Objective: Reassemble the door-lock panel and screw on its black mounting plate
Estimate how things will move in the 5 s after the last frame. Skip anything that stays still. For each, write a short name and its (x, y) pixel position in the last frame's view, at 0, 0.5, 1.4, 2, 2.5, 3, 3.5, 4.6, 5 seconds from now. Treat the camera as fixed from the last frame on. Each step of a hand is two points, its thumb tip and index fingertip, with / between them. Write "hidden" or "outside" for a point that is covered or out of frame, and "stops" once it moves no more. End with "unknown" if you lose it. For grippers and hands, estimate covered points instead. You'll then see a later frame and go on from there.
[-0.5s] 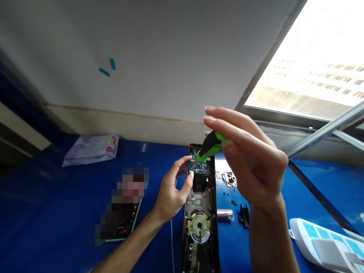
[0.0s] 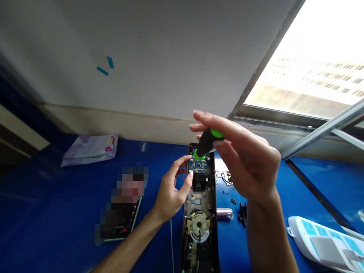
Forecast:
green and black screwdriver: (206, 143) (210, 150) (215, 145) (206, 142) (206, 133) (238, 127) (234, 182) (215, 227) (215, 227)
door-lock panel: (200, 218) (199, 219) (199, 218) (192, 212) (189, 204) stops
small black plastic cover: (243, 214) (243, 214) (243, 214) (243, 214) (243, 214) (243, 214) (243, 214) (286, 227) (288, 217)
left hand: (191, 173)/(191, 158) (191, 173)/(190, 158) (189, 172)/(187, 158) (185, 165)/(181, 154) (183, 159)/(178, 150) (177, 163)/(176, 154) (181, 167)/(179, 157) (231, 200)/(235, 201) (232, 198)/(235, 197)
right hand: (214, 147)/(200, 123) (206, 155)/(204, 137) (209, 155)/(206, 130) (199, 149)/(194, 130) (201, 140)/(198, 120) (229, 126)/(247, 116) (230, 170)/(243, 182) (238, 206)/(238, 209) (245, 202)/(243, 194)

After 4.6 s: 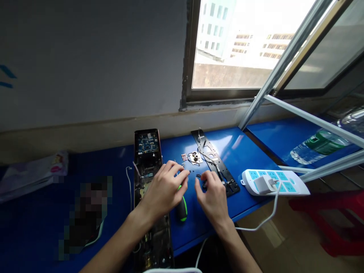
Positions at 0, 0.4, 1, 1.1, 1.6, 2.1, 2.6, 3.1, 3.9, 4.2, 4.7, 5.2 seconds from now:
small black plastic cover: (204, 183) (206, 177) (201, 167) (199, 164) (201, 161) (183, 162) (162, 167) (161, 169) (158, 170) (152, 171) (143, 172) (147, 173)
small red circuit module: (184, 157) (184, 157) hidden hidden hidden (158, 155) (151, 162) (148, 163) stops
left hand: (185, 178)/(191, 177) (185, 176)/(190, 174) (185, 159)/(184, 158) (188, 160)/(186, 154) (191, 157)/(188, 151) (158, 158)/(159, 156) (149, 165)/(153, 166) (148, 162)/(145, 162) (149, 162)/(148, 163) (129, 160)/(132, 154) (129, 172)/(132, 159) (129, 171)/(131, 160)
right hand: (197, 180)/(198, 183) (204, 175)/(202, 170) (198, 166)/(198, 163) (197, 164)/(196, 161) (197, 160)/(197, 157) (181, 161)/(185, 159) (161, 169)/(166, 164) (160, 170)/(164, 165) (157, 171)/(161, 166) (152, 169)/(158, 167) (143, 169)/(144, 166) (150, 171)/(146, 168)

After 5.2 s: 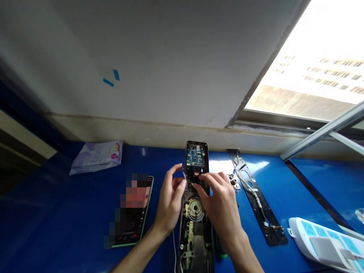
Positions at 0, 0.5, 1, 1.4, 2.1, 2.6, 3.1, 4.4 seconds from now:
left hand: (183, 179)/(181, 167) (184, 178)/(177, 167) (188, 179)/(178, 166) (186, 179)/(182, 165) (186, 180)/(192, 166) (187, 178)/(182, 163) (187, 173)/(182, 163) (191, 164)/(183, 154)
right hand: (197, 183)/(196, 180) (203, 176)/(202, 177) (208, 137)/(204, 140) (214, 141)/(208, 142) (194, 160)/(186, 157) (193, 158)/(185, 157) (195, 159)/(186, 161) (197, 157)/(189, 161)

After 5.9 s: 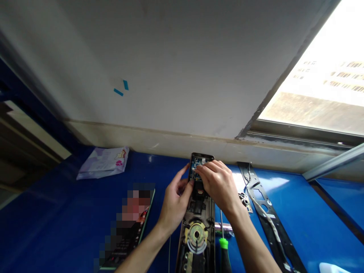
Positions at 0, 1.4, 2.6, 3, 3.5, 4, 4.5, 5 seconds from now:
thin white cable: (170, 250) (175, 230) (187, 231) (191, 228) (189, 230) (189, 230) (188, 231) (185, 235)
left hand: (196, 178)/(190, 165) (177, 181)/(183, 177) (188, 194)/(194, 192) (189, 193)/(194, 192) (187, 191)/(191, 194) (193, 187)/(188, 173) (191, 189)/(185, 182) (195, 198)/(186, 179)
right hand: (198, 169)/(196, 174) (200, 173)/(192, 170) (196, 176)/(189, 182) (195, 183)/(190, 192) (194, 179)/(189, 184) (197, 182)/(192, 190) (196, 181)/(191, 185) (196, 188)/(189, 179)

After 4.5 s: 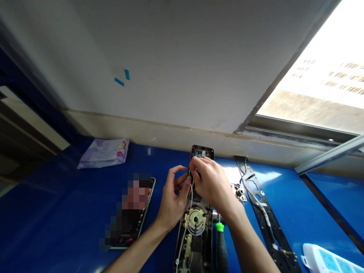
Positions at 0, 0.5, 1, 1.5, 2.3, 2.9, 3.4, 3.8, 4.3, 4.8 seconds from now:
thin white cable: (188, 214) (185, 217) (186, 213) (188, 200) (185, 207) (181, 225) (183, 219) (182, 235) (184, 233) (183, 243)
left hand: (191, 178)/(185, 172) (194, 186)/(185, 169) (192, 187)/(186, 168) (188, 201)/(188, 169) (188, 206)/(188, 181) (189, 195)/(182, 177) (186, 214)/(180, 195) (186, 247)/(185, 214) outside/(183, 234) outside/(182, 222)
right hand: (195, 171)/(190, 174) (195, 177)/(189, 169) (198, 174)/(191, 170) (199, 173)/(195, 170) (192, 172)/(189, 174) (192, 177)/(189, 181) (198, 205)/(186, 207) (197, 221)/(183, 225) (195, 256)/(181, 268) (211, 235)/(200, 235)

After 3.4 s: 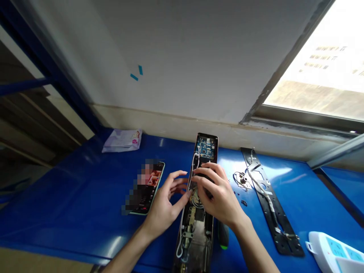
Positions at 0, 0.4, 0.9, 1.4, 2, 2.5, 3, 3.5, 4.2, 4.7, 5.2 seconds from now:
thin white cable: (187, 193) (186, 205) (188, 204) (186, 211) (187, 197) stops
left hand: (190, 190)/(186, 175) (189, 215)/(190, 190) (183, 250)/(187, 205) (184, 242)/(186, 195) (201, 194)/(211, 181) (207, 174)/(216, 165) (204, 154)/(211, 144) (206, 148)/(211, 146) stops
right hand: (201, 183)/(190, 183) (199, 195)/(187, 197) (197, 223)/(185, 230) (212, 206)/(202, 205) (222, 179)/(220, 176) (224, 166)/(220, 166) (216, 159)/(222, 159) (215, 162)/(214, 165) (213, 168)/(210, 169) stops

